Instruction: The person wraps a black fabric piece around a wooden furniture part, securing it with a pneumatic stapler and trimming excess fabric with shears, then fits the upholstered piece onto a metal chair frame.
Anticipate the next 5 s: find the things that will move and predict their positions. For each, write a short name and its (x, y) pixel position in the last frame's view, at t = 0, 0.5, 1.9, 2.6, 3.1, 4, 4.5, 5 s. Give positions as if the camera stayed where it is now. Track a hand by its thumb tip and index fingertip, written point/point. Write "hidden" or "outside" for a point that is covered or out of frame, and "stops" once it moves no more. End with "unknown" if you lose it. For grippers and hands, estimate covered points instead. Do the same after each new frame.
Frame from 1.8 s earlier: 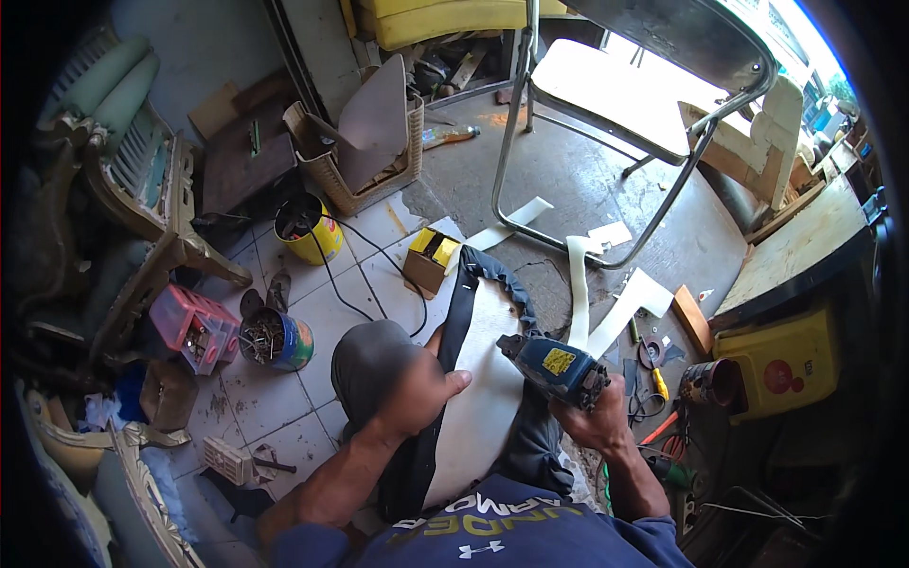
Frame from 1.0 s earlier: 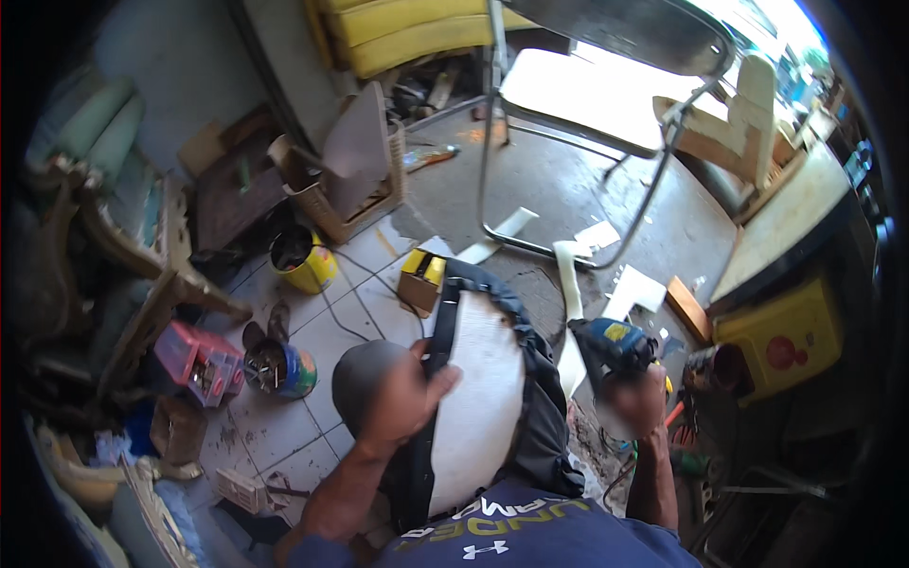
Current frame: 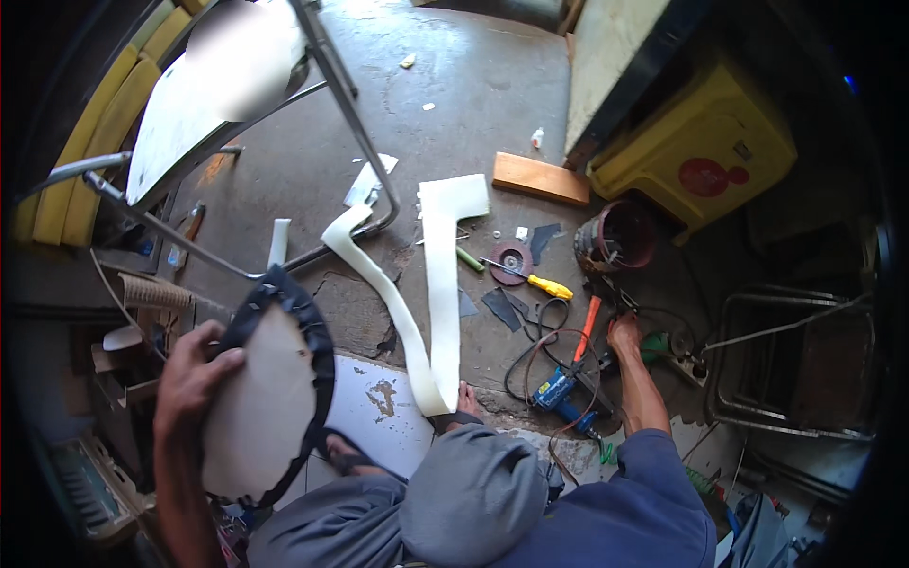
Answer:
wooden backrest panel with black fabric: (264, 395) (389, 391) (397, 401) (390, 425) (391, 426) (394, 428) (387, 422) (344, 357)
orange-handled shears: (622, 310) (625, 361) (459, 347) (460, 360) (457, 362) (456, 362) (455, 351) (432, 349)
left hand: (247, 353)/(239, 339) (394, 358)/(389, 343) (423, 333)/(423, 330) (421, 372)/(417, 363) (418, 372)/(420, 366) (421, 372)/(421, 369) (400, 356)/(398, 348) (327, 298)/(335, 299)
right hand: (615, 322)/(632, 315) (633, 364)/(649, 365) (472, 363)/(482, 341) (481, 365)/(474, 349) (466, 372)/(468, 353) (472, 372)/(469, 350) (461, 360)/(476, 346) (427, 365)/(433, 352)

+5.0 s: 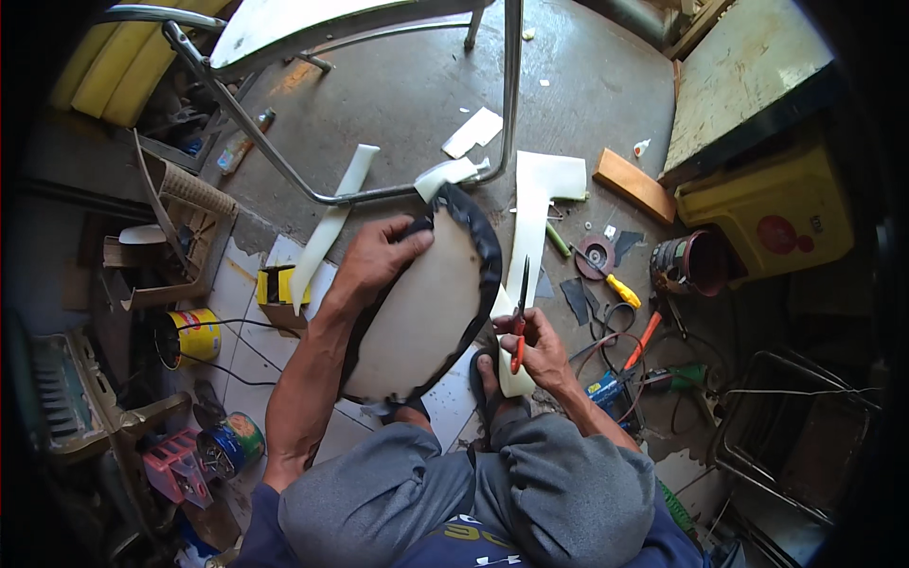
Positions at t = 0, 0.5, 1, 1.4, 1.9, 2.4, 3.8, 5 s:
wooden backrest panel with black fabric: (423, 305) (400, 269) (297, 251) (295, 244) (317, 240) (335, 239) (322, 248) (321, 252)
orange-handled shears: (521, 319) (504, 233) (481, 298) (484, 302) (496, 300) (501, 291) (506, 346) (523, 280)
left hand: (426, 234)/(428, 239) (385, 295)/(412, 286) (337, 283)/(368, 282) (371, 292)/(391, 298) (385, 294)/(401, 308) (398, 303)/(407, 308) (333, 298)/(338, 290) (342, 302)/(352, 277)
right hand: (502, 335)/(507, 323) (481, 231)/(496, 221) (475, 316)/(499, 292) (480, 314)/(500, 294) (495, 318)/(512, 301) (503, 311)/(516, 291) (514, 359)/(515, 324) (481, 312)/(508, 291)

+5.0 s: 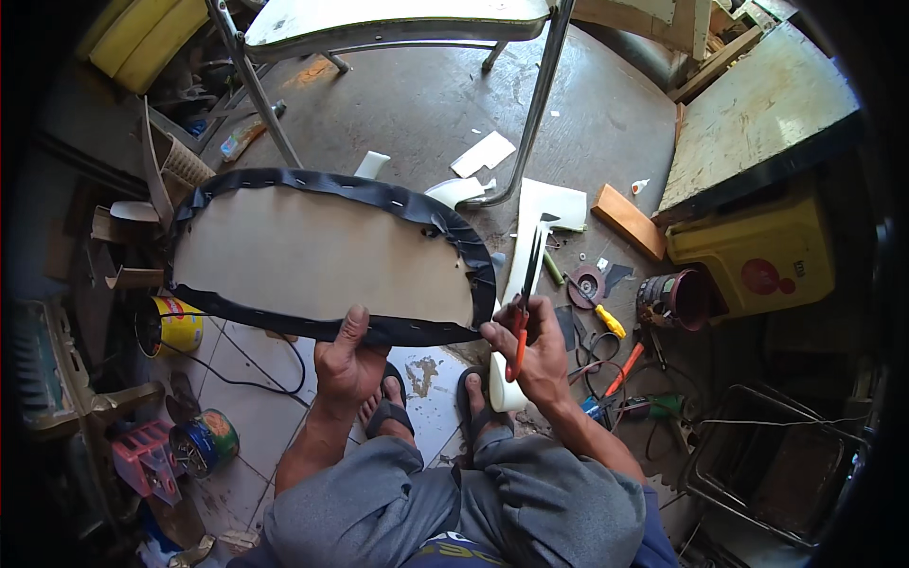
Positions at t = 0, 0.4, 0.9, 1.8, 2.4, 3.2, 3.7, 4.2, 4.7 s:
wooden backrest panel with black fabric: (330, 258) (322, 260) (313, 256) (328, 259) (327, 265) (324, 263) (335, 258) (371, 197) hidden
orange-handled shears: (524, 305) (504, 302) (512, 327) (498, 354) (487, 339) (487, 331) (580, 306) (595, 334) (606, 357)
left hand: (347, 311)/(358, 287) (337, 316)/(345, 282) (317, 303)/(331, 287) (324, 299)/(342, 286) (316, 297)/(348, 284) (320, 297)/(355, 279) (314, 298)/(344, 283) (309, 294)/(358, 240) unknown
right hand: (482, 333)/(507, 314) (468, 325)/(491, 298) (524, 347)/(526, 307) (493, 379)/(518, 350) (474, 360)/(509, 329) (472, 358)/(507, 330) (568, 305)/(585, 316) (555, 295)/(553, 253) unknown

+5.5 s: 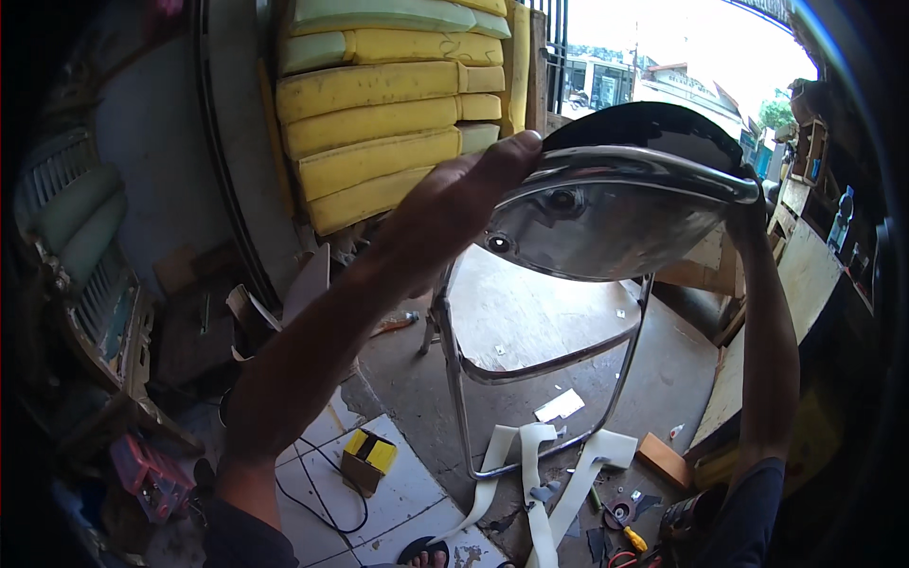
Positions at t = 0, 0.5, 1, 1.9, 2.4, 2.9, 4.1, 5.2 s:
metal folding chair: (547, 305) (526, 330) (524, 320) (526, 321) (510, 321) (510, 322) (500, 321) (494, 324)
left hand: (512, 137)/(517, 180) (421, 183)/(430, 191) (399, 160)/(414, 158) (505, 147)/(539, 160) (522, 93)/(569, 174) (572, 198)/(549, 184) (596, 214)/(550, 222) (591, 231)/(518, 254)
right hand: (743, 168)/(732, 160) (692, 304)/(692, 290) (574, 491)/(574, 486) (579, 369)/(566, 361) (565, 290)/(551, 277) (574, 284)/(562, 276) (569, 299)/(559, 278) (583, 256)/(571, 243)

